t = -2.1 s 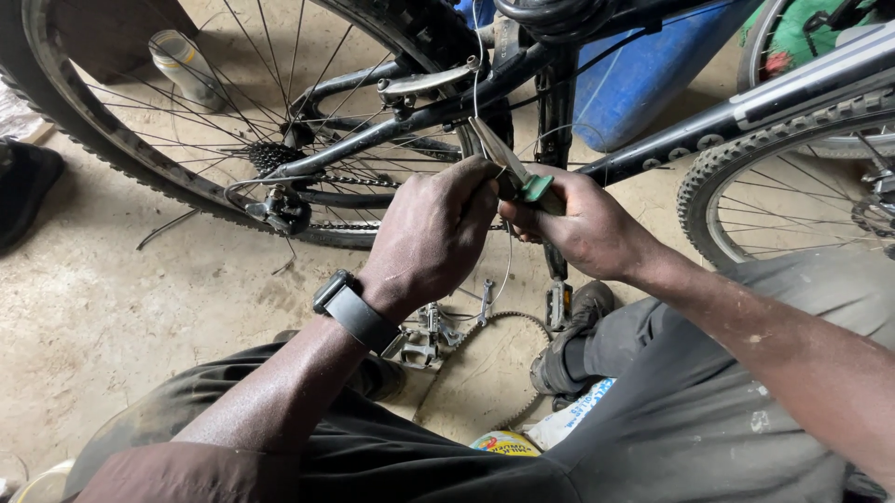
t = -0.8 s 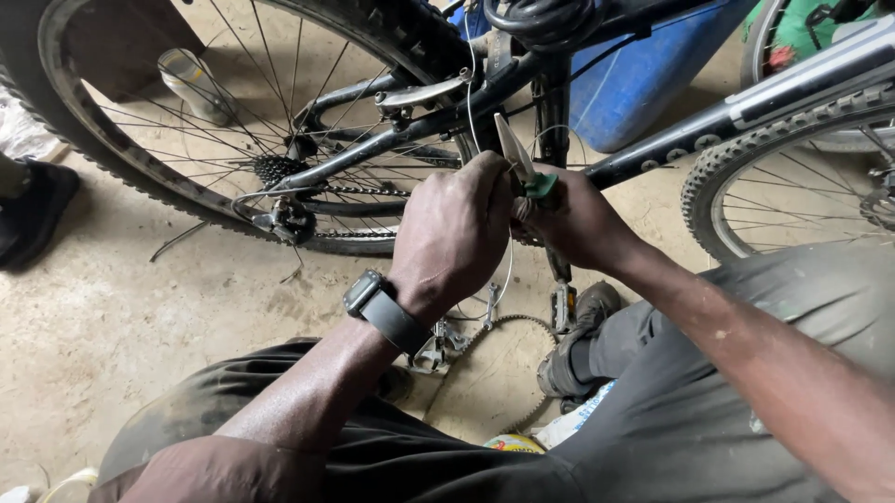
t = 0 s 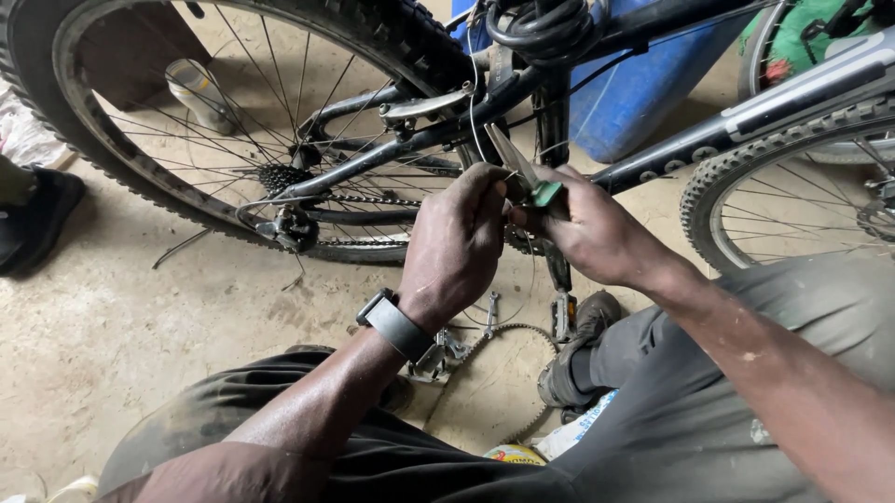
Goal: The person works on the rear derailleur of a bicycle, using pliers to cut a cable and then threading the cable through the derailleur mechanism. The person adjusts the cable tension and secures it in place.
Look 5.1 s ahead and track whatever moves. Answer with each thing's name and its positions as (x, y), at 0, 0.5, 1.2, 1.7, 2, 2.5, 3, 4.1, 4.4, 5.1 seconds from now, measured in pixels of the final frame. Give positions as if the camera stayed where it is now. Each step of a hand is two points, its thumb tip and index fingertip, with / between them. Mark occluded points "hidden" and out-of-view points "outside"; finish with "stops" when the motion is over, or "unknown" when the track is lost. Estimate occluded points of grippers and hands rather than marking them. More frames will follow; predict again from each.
green-handled pliers: (534, 183) (530, 177) (551, 187) (553, 189) (552, 191) (552, 193) (550, 193) (553, 190) (555, 182) (512, 276)
thin steel bicycle cable: (508, 176) (501, 173) (521, 190) (524, 192) (528, 193) (530, 194) (527, 196) (538, 214) (537, 215) (512, 202)
left hand: (498, 193)/(519, 191) (497, 185)/(526, 185) (521, 186)/(548, 183) (524, 194)/(548, 190) (524, 201)/(544, 191) (527, 199)/(551, 193) (525, 200)/(548, 191) (538, 200)/(553, 209) (538, 194)/(555, 197) (509, 172)/(532, 169)
right hand: (511, 208)/(508, 179) (508, 215)/(499, 211) (521, 197)/(554, 113) (551, 170)/(557, 117) (538, 188)/(563, 111) (540, 186)/(561, 118) (536, 190)/(560, 121) (531, 201)/(566, 196) (534, 194)/(562, 208) (492, 299)/(533, 312)

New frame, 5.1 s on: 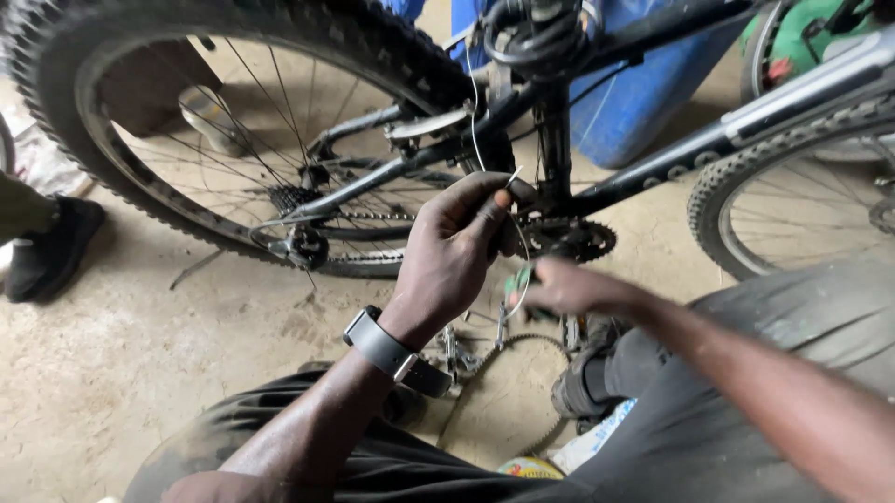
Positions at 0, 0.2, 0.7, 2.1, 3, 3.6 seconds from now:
green-handled pliers: (517, 286) (497, 334) (510, 356) stops
thin steel bicycle cable: (512, 217) (496, 193) (481, 166) (460, 160) (454, 159) (472, 116)
left hand: (508, 189)/(530, 185) (485, 163)/(497, 150) (473, 138)/(481, 133) (455, 145)/(443, 142) (455, 171)/(440, 156) (470, 114)/(467, 139)
right hand: (497, 310)/(540, 322) (503, 354)/(522, 362) (492, 345)/(459, 307) (435, 194)/(431, 180) (461, 185)/(446, 150) (501, 142)/(497, 133)

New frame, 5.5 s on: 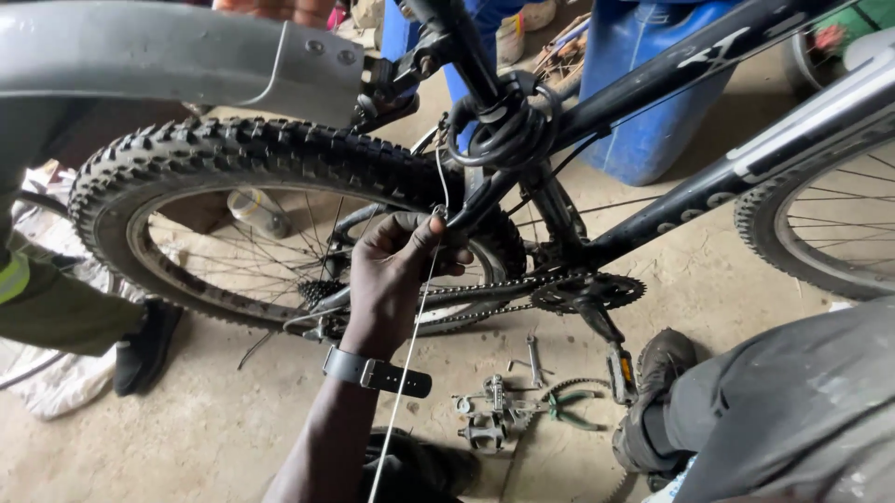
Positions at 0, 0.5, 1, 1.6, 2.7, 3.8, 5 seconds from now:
thin steel bicycle cable: (420, 314) (396, 344) (371, 364) (440, 194) (331, 195) (379, 184) (514, 278)
left hand: (440, 219)/(442, 226) (446, 254)/(441, 229) (436, 241)/(428, 218) (421, 237)/(428, 226) (406, 252)/(423, 241) (404, 251)/(423, 241) (489, 283)/(490, 285)

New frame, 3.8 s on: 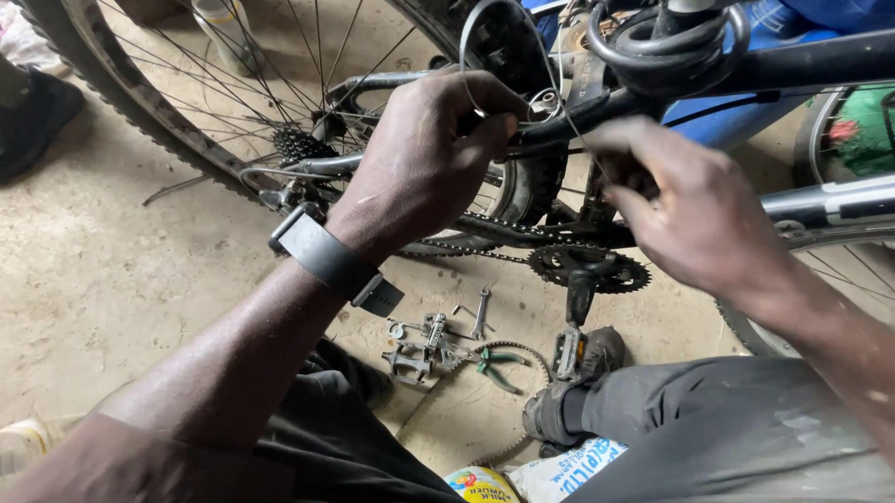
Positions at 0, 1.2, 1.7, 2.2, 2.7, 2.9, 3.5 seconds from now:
thin steel bicycle cable: (503, 14) (584, 214) (590, 61) (589, 63) (592, 83) (590, 65) (614, 102)
left hand: (506, 118)/(529, 118) (579, 205)/(561, 210) (586, 76)/(590, 73) (578, 72)/(571, 78) (557, 78)/(583, 63) (558, 71)/(573, 63) (555, 53)/(555, 63)
right hand: (608, 201)/(595, 139) (538, 310)/(537, 338) (598, 99)/(599, 42) (593, 52)/(621, 63) (617, 97)/(625, 84) (615, 61)/(627, 59) (659, 157)/(657, 140)

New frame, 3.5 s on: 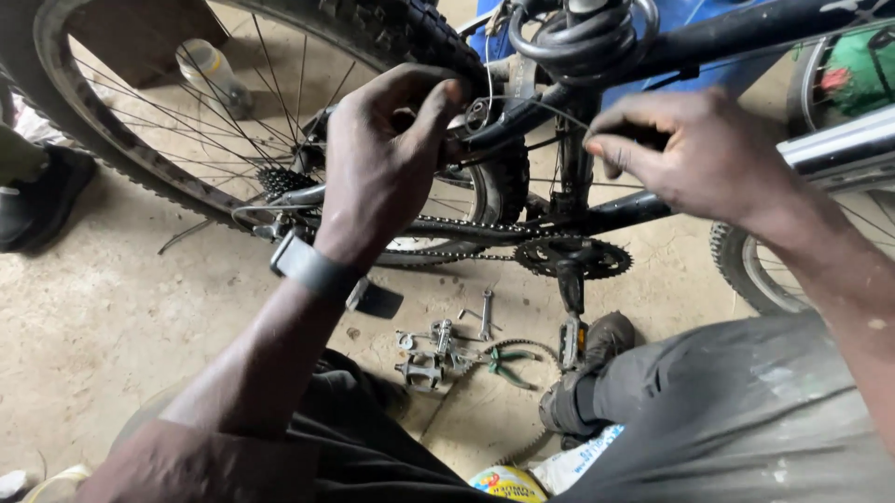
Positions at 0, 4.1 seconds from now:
thin steel bicycle cable: (545, 109) (447, 59)
left hand: (460, 84)/(469, 89) (452, 106)/(467, 85)
right hand: (595, 152)/(592, 137) outside/(778, 8)

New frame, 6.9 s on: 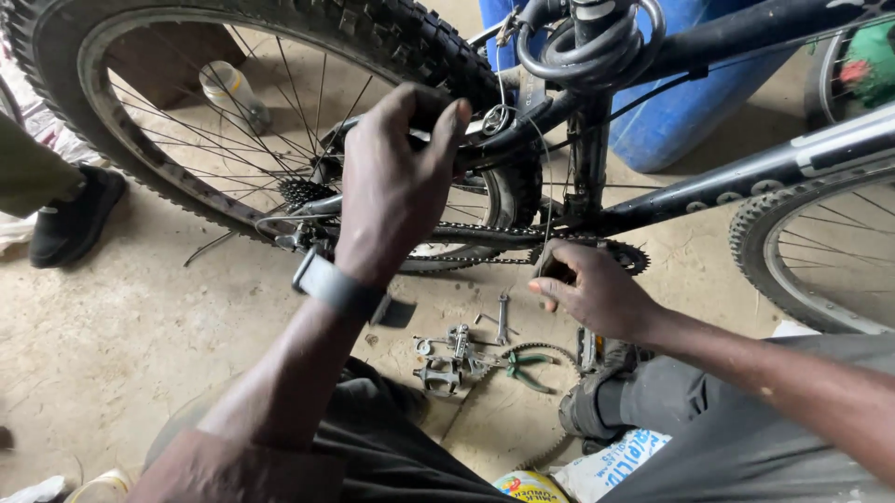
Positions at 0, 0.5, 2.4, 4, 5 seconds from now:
thin steel bicycle cable: (547, 175) (510, 190) (532, 72) (461, 69) (433, 85)
left hand: (473, 115)/(467, 127) (493, 240)/(525, 221) (470, 123)/(495, 97) (456, 123)/(476, 104) (453, 129)/(474, 115)
right hand: (533, 287)/(544, 290) (542, 248)/(547, 301) unknown

